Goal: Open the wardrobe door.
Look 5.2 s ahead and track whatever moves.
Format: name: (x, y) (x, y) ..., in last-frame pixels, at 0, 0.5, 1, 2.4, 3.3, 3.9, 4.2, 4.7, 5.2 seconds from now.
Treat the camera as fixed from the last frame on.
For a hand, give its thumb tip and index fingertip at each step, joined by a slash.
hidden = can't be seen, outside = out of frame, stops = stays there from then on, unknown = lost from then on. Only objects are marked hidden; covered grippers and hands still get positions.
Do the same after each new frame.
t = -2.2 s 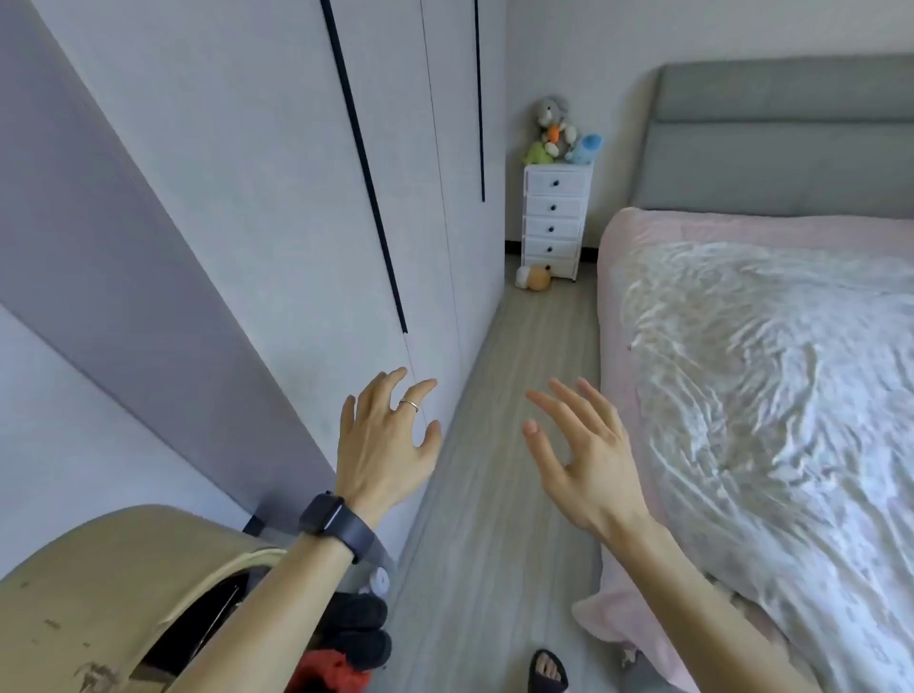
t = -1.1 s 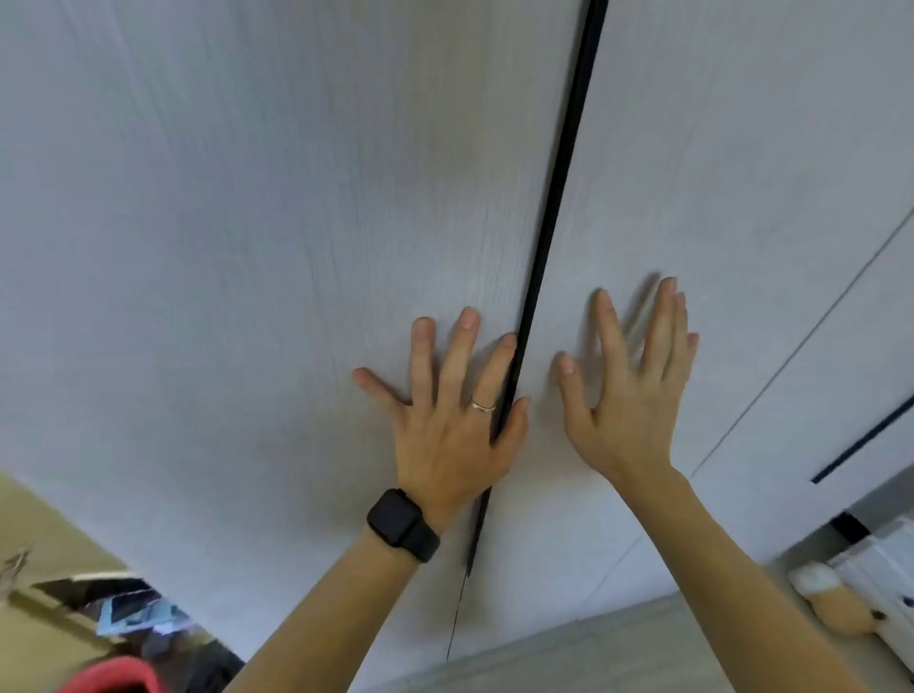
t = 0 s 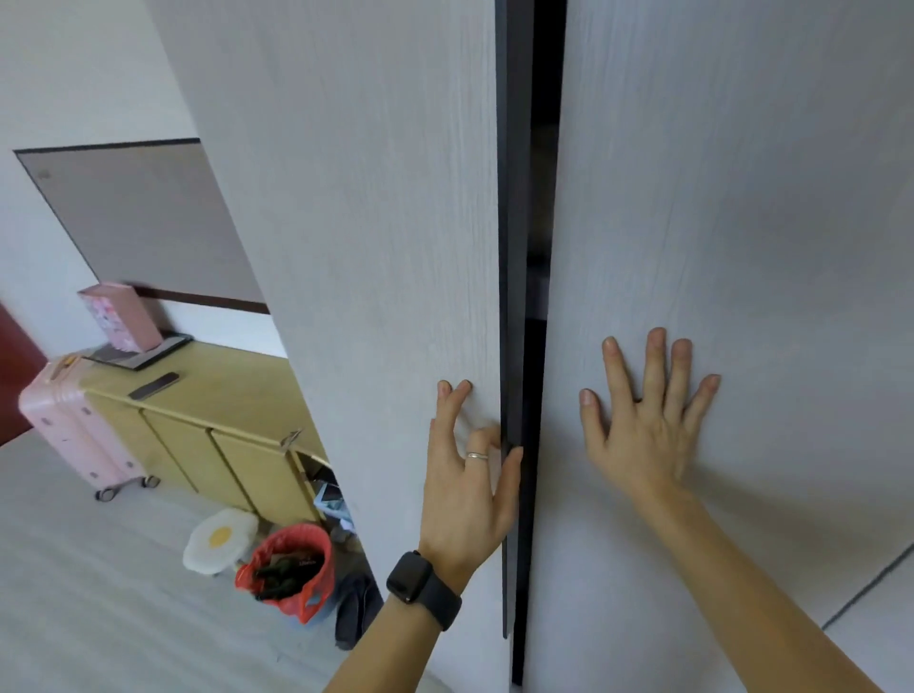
grey wardrobe door with long black handle: (378, 272) (330, 354) (221, 384) (144, 336) (199, 219) stops
plain grey wardrobe door: (728, 286) (728, 286) (728, 286) (728, 286) (728, 286) (809, 229) (767, 307) (768, 545) outside
left hand: (513, 448)/(503, 440) (414, 542)/(394, 519) (160, 655)/(85, 618) outside (529, 438)/(511, 393) (560, 354)/(554, 330) (556, 413)/(549, 384) (566, 568)/(625, 567) outside
right hand: (590, 390)/(621, 337) (431, 578)/(418, 517) (207, 688)/(196, 578) (159, 559)/(98, 498) (615, 438)/(632, 381) (628, 366)/(707, 300) (629, 420)/(716, 361) outside/(644, 669) outside

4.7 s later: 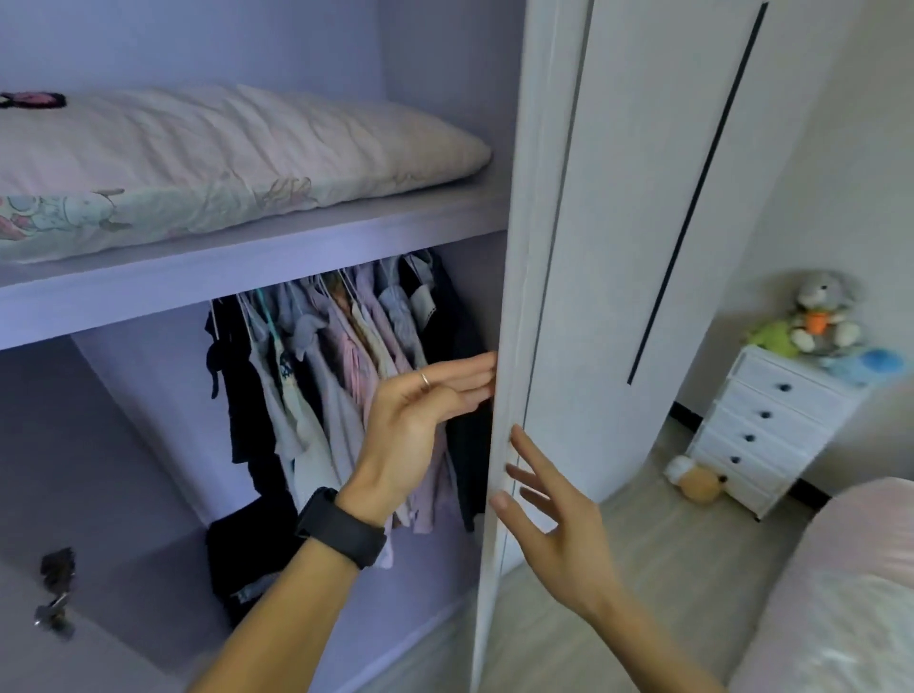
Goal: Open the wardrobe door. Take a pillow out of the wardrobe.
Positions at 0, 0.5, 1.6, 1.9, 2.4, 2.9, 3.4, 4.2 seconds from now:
plain grey wardrobe door: (528, 314) (618, 329) (683, 288) (683, 288) hidden hidden hidden hidden
pale pink pillow with bow patch: (214, 164) (214, 164) (214, 164) (214, 164) (214, 164) (250, 126) (322, 143) (362, 206)
left hand: (461, 394)/(495, 356) (585, 426)/(617, 366) (576, 415)/(597, 385) (421, 379)/(430, 350) (206, 174)/(137, 131) (197, 144)/(112, 139) (212, 165)/(108, 170) (175, 248)/(76, 258)
right hand: (495, 497)/(515, 430) (623, 503)/(662, 443) (664, 491)/(673, 460) (506, 381)/(502, 360) (282, 113)/(275, 86) (219, 126)/(229, 128) (235, 125)/(254, 122) (292, 128)/(311, 87)

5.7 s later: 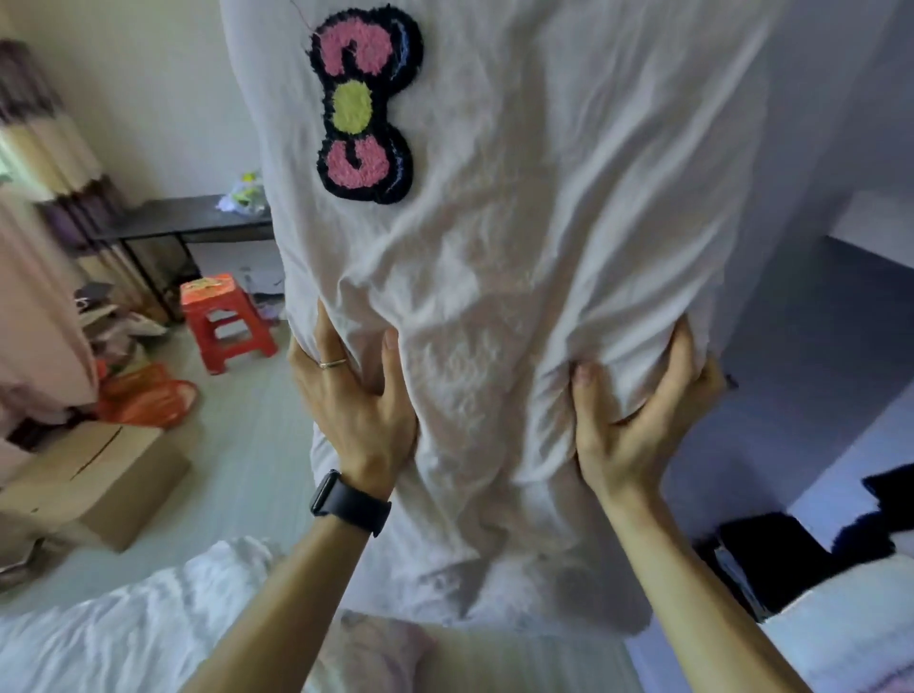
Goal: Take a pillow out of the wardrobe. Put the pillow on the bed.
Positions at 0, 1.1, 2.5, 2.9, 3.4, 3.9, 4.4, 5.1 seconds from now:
pale pink pillow with bow patch: (500, 300) (171, 280) outside outside outside outside hidden hidden
left hand: (389, 331)/(329, 292) (160, 295)/(63, 277) outside outside outside unknown
right hand: (590, 359)/(674, 327) (208, 282)/(250, 237) outside outside outside unknown

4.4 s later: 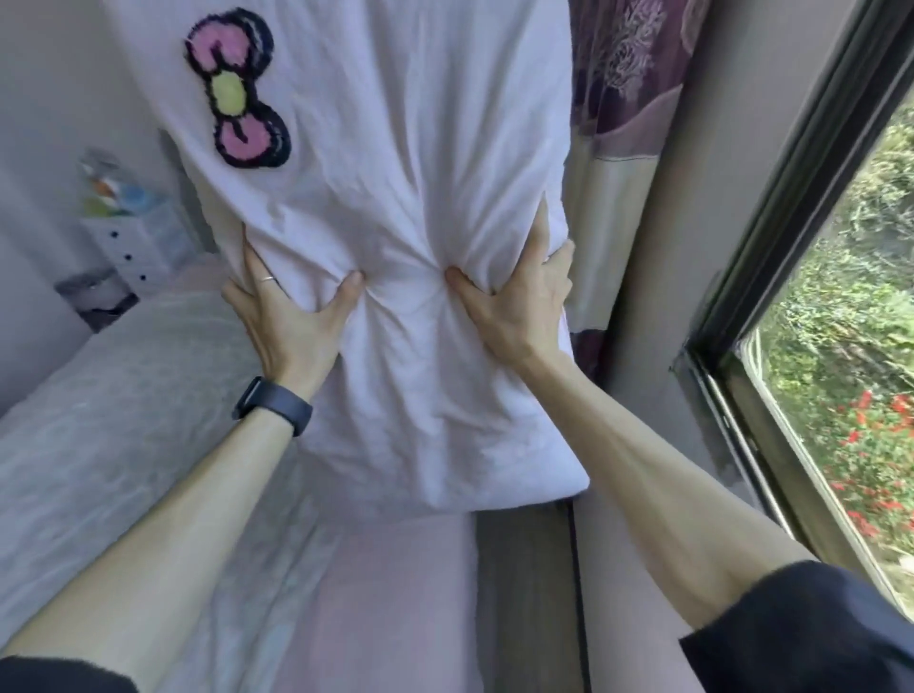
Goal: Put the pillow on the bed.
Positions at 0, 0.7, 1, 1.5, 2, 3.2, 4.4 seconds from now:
pale pink pillow with bow patch: (407, 243) (392, 122) (390, 135) (396, 205) (394, 212) (388, 249) (398, 217)
left hand: (359, 274)/(247, 235) (378, 139)/(310, 113) (380, 143)/(324, 127) (378, 204)/(338, 207) (378, 224)/(347, 236) (367, 271)/(356, 278) (411, 250)/(395, 257)
right hand: (446, 269)/(539, 191) (426, 133)/(474, 89) (417, 143)/(447, 109) (402, 202)/(413, 179) (397, 218)/(398, 199) (393, 245)/(393, 245) (412, 235)/(405, 239)

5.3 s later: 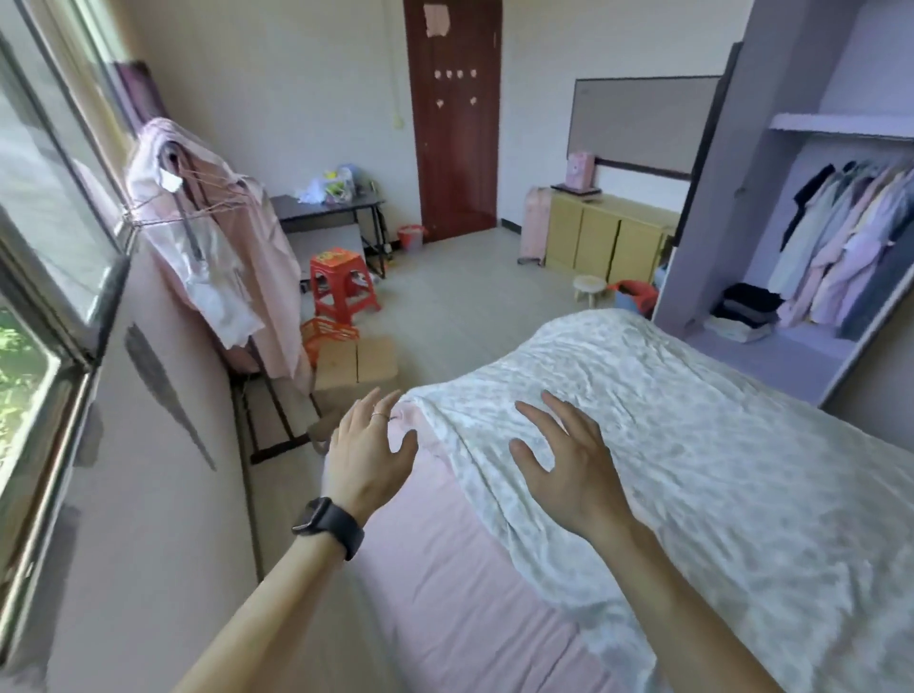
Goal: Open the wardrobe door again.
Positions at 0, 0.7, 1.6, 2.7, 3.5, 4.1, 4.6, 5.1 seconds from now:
left hand: (410, 433)/(396, 394) (243, 294)/(234, 273) (295, 211)/(297, 200) (493, 166)/(500, 161) (618, 166)/(628, 161) (707, 180)/(721, 178) (757, 201)/(770, 200) (859, 215)/(878, 215)
right hand: (516, 441)/(518, 403) (320, 287)/(320, 267) (334, 211)/(342, 207) (517, 165)/(524, 161) (623, 163)/(633, 166) (700, 184)/(711, 184) (735, 200)/(746, 202) (840, 213)/(856, 215)

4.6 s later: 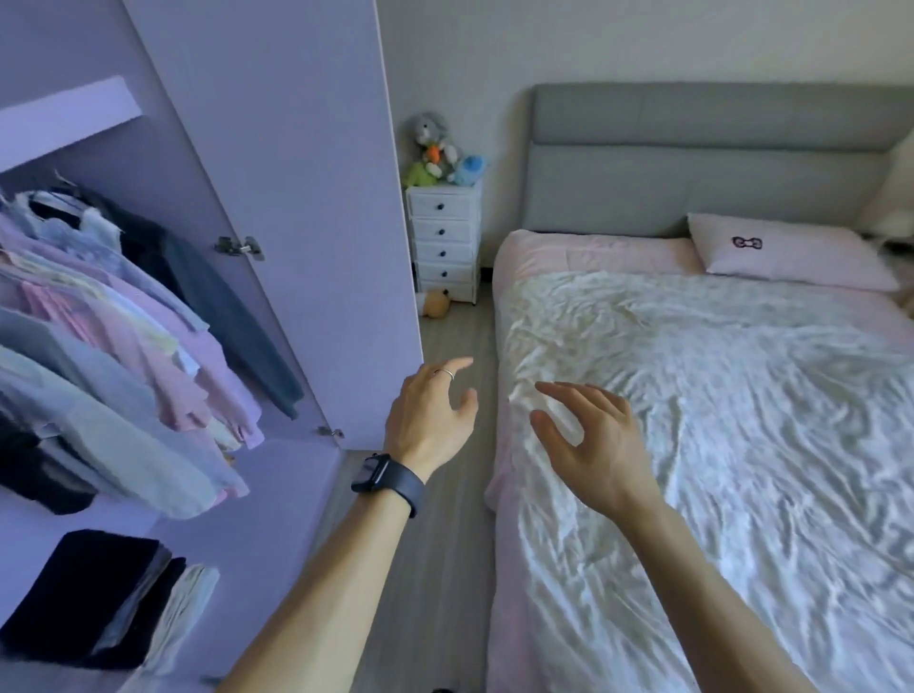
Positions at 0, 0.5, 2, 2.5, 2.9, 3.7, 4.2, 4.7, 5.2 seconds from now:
grey wardrobe door with long black handle: (263, 85) (263, 85) (263, 85) (263, 85) (250, 72) (288, 86) (317, 92) (319, 96) (292, 94)
left hand: (470, 385)/(469, 356) (493, 243)/(492, 226) (363, 137)/(352, 128) (311, 113)/(298, 104) (309, 113)/(301, 110) (339, 120)/(336, 121) (385, 124)/(380, 124) (402, 131)/(401, 127) (401, 144)/(408, 141)
right hand: (538, 416)/(540, 388) (545, 245)/(547, 232) (393, 133)/(387, 128) (315, 99)/(304, 84) (306, 107)/(299, 78) (330, 107)/(317, 98) (385, 148)/(372, 133) (405, 155)/(378, 136) (408, 171)/(376, 143)

